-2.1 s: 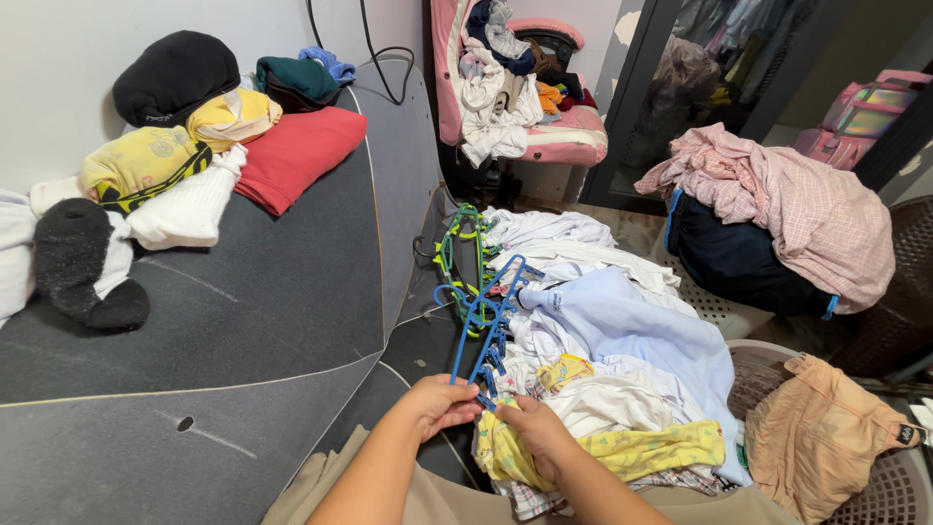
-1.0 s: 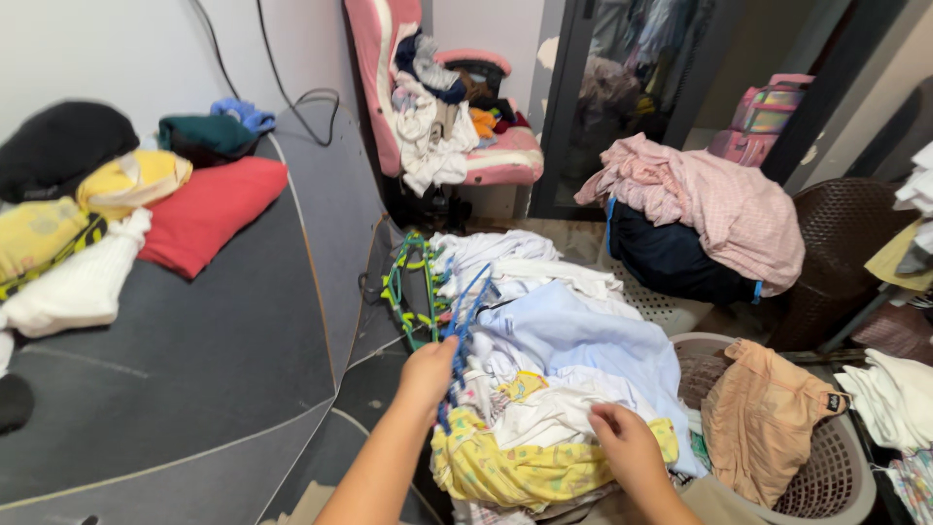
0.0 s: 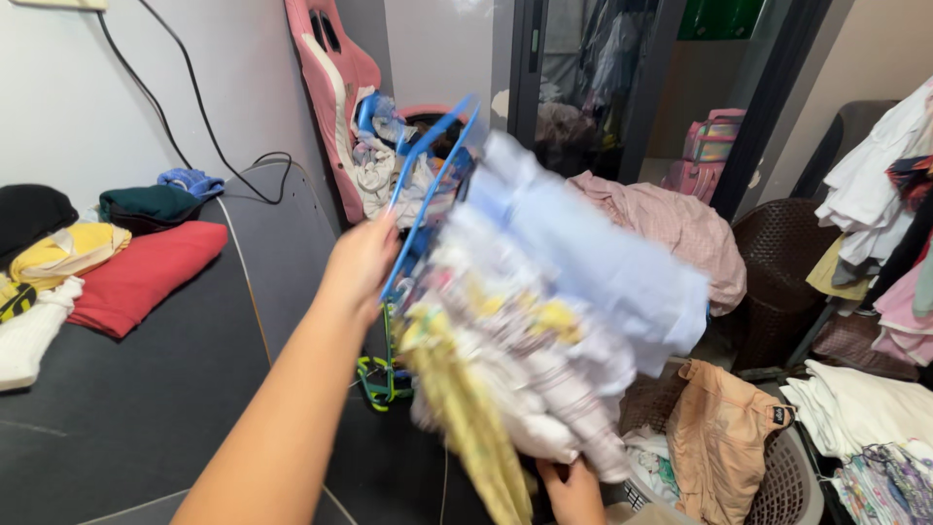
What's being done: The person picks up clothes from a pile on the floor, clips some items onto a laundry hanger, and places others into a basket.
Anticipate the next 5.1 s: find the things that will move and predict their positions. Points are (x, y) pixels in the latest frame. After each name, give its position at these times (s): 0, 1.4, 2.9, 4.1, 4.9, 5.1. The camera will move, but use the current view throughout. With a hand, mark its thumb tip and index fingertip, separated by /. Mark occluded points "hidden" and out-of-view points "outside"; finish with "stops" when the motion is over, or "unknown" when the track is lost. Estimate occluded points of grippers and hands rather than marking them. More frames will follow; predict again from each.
blue clip hanger with clothes: (427, 197) (350, 374) (549, 223) (343, 422) hidden hidden
yellow patterned garment: (466, 416) (418, 523) (422, 355) (435, 316) stops
left hand: (390, 208)/(394, 235) (324, 413)/(326, 428) (359, 402)/(355, 388) (324, 420)/(272, 405) (561, 437)/(562, 385) (560, 423)/(559, 385)
right hand: (540, 463)/(555, 437) (540, 482)/(540, 464) (599, 219)/(589, 230) (598, 386)/(594, 383) (645, 469)/(645, 475) (637, 480)/(634, 462)

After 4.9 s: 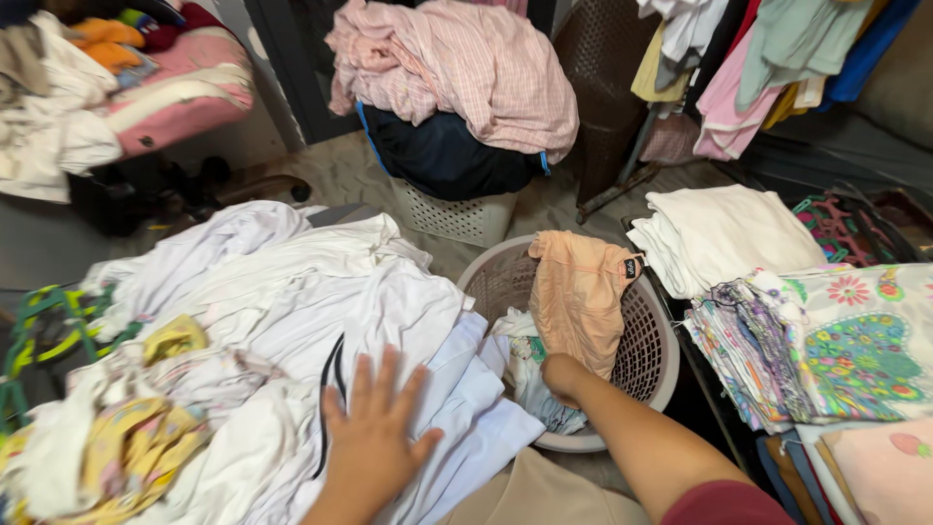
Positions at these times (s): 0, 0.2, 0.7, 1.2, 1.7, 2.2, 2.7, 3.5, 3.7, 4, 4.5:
white garment: hidden hidden hidden hidden hidden (520, 326) (551, 285) (542, 317) (439, 369) (295, 507) (319, 463)
small white cloth: hidden hidden (524, 350) (558, 314) (509, 321) hidden hidden hidden hidden hidden hidden
left hand: (427, 436)/(410, 364) (424, 410)/(409, 360) (418, 403)/(406, 356) (420, 408)/(407, 357) (419, 407)/(406, 357) (421, 407)/(407, 357) (422, 407)/(408, 356) (450, 398)/(421, 324) (391, 380)/(341, 295) (188, 432)/(222, 419) outside
right hand: (538, 370)/(539, 373) (532, 381)/(526, 362) (516, 376)/(519, 362) (569, 302)/(561, 296) (514, 339)/(517, 334) (521, 370)/(524, 354) (598, 262)/(595, 255) (603, 228)/(549, 226) (434, 281)/(389, 291) (255, 471)/(204, 402) (250, 349)/(259, 349)

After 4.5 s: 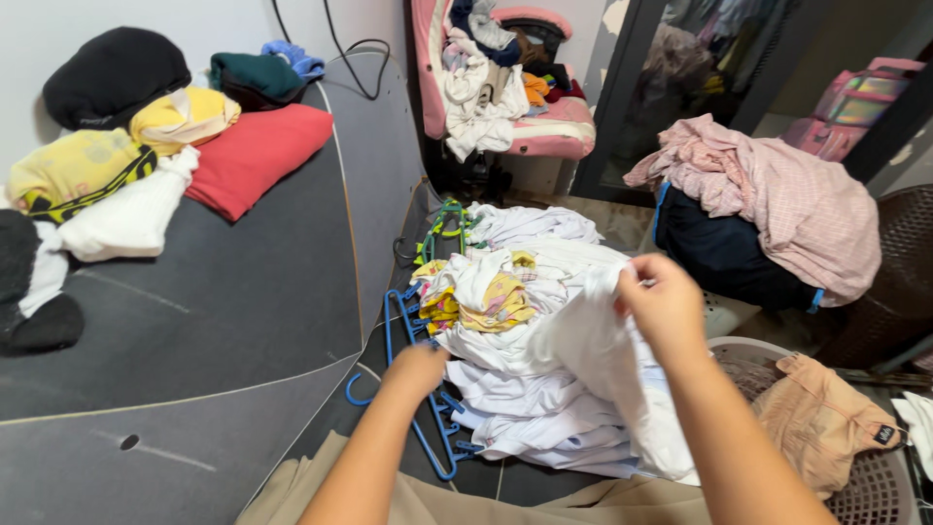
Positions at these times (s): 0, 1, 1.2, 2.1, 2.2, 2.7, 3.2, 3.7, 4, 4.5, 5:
blue clip hanger with clothes: (418, 386) (452, 345) (449, 343) (446, 340) (448, 340) (453, 339) (449, 342) (445, 346) (450, 347) (458, 347) (468, 338)
white garment: (612, 350) (620, 401) (620, 396) (619, 400) (624, 403) (616, 400) (615, 400) (613, 399) (619, 398) (617, 402) (621, 406)
left hand: (449, 343)/(440, 352) (455, 342)/(461, 358) (461, 375)/(459, 343) (482, 363)/(492, 365) (485, 363)/(494, 368) (483, 389)/(498, 368) (477, 377)/(474, 375) (470, 381)/(476, 376) (477, 381)/(486, 379) (487, 392)/(494, 390) (488, 388)/(489, 383)
right hand: (623, 270)/(617, 275) (512, 375)/(518, 381) (508, 369)/(514, 375) (523, 360)/(533, 355) (521, 364)/(527, 355) (511, 386)/(502, 375) (483, 375)/(480, 367) (487, 372)/(480, 370) (491, 379)/(488, 373) (506, 390)/(504, 383) (514, 393)/(511, 389)

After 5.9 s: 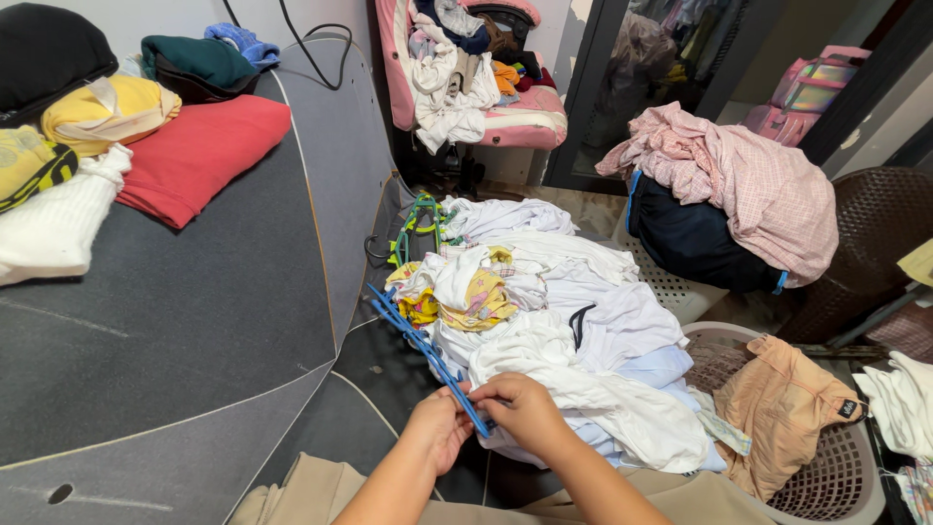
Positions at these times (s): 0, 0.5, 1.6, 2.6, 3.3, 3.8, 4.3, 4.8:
blue clip hanger with clothes: (430, 357) (440, 338) (381, 359) stops
white garment: (601, 401) (603, 399) (609, 421) stops
white garment with red strawberry print: hidden hidden hidden hidden (727, 385) (709, 404) (694, 429) (681, 450)
light blue patterned garment: hidden hidden hidden (657, 473) (697, 423) (698, 436) (696, 447) (696, 447)
left hand: (465, 395)/(471, 384) (476, 397)/(487, 376) (521, 375)/(515, 359) (627, 402)/(614, 367) stops
right hand: (484, 407)/(475, 397) (498, 406)/(490, 398) (720, 406)/(716, 399) (651, 438)/(645, 431) (745, 411)/(739, 394) (742, 439)/(741, 414) (671, 456)/(668, 462) (663, 450)/(660, 449)

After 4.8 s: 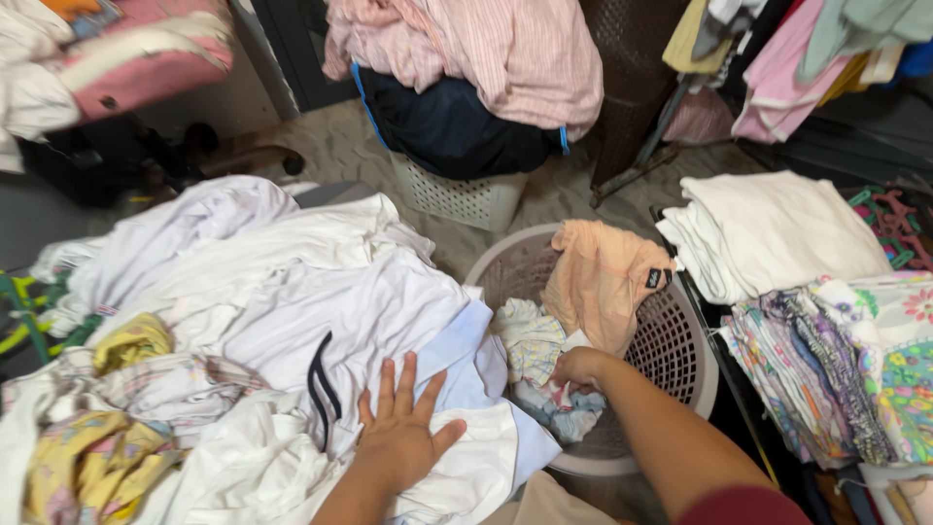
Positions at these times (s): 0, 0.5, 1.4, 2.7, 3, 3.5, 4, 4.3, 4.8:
white garment with red strawberry print: (569, 372) (597, 324) outside outside outside (402, 521) (402, 515) (414, 497) (415, 500)
left hand: (462, 424)/(438, 372) (469, 439)/(449, 382) outside outside outside outside outside outside outside
right hand: (552, 383)/(550, 380) (679, 227)/(643, 195) outside outside outside outside outside outside outside

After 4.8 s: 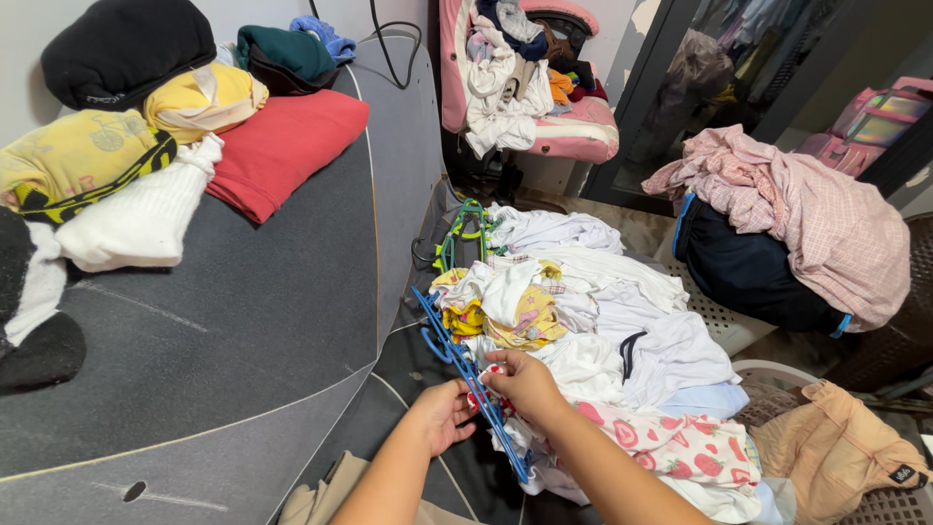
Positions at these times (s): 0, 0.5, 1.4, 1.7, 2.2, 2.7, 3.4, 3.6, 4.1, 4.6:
blue clip hanger with clothes: (469, 382) (465, 388) (479, 397) (487, 392) (491, 385) (497, 379) (494, 372) (505, 386) (702, 249) outside
yellow patterned garment: (550, 270) (550, 270) (550, 270) (550, 270) (550, 270) (550, 270) (550, 270) (550, 270) (533, 264) (808, 160)
white garment with red strawberry print: (659, 442) (654, 440) (659, 445) (660, 447) (654, 447) (658, 449) (671, 455) (681, 457) (740, 503) hidden
left hand: (467, 383)/(472, 388) (477, 394)/(480, 390) (502, 401)/(502, 405) (503, 398)/(505, 405) (494, 404)/(498, 407) (495, 394)/(507, 404) (498, 402)/(501, 408) (505, 413)/(499, 408) (495, 401)/(495, 395) (474, 365)/(478, 358)
right hand: (484, 376)/(483, 359) (493, 387)/(489, 382) (503, 406)/(500, 403) (514, 408)/(508, 397) (514, 414)/(502, 401) (512, 404)/(509, 393) (498, 406)/(511, 383) (492, 378)/(499, 373) (717, 247)/(726, 268) outside

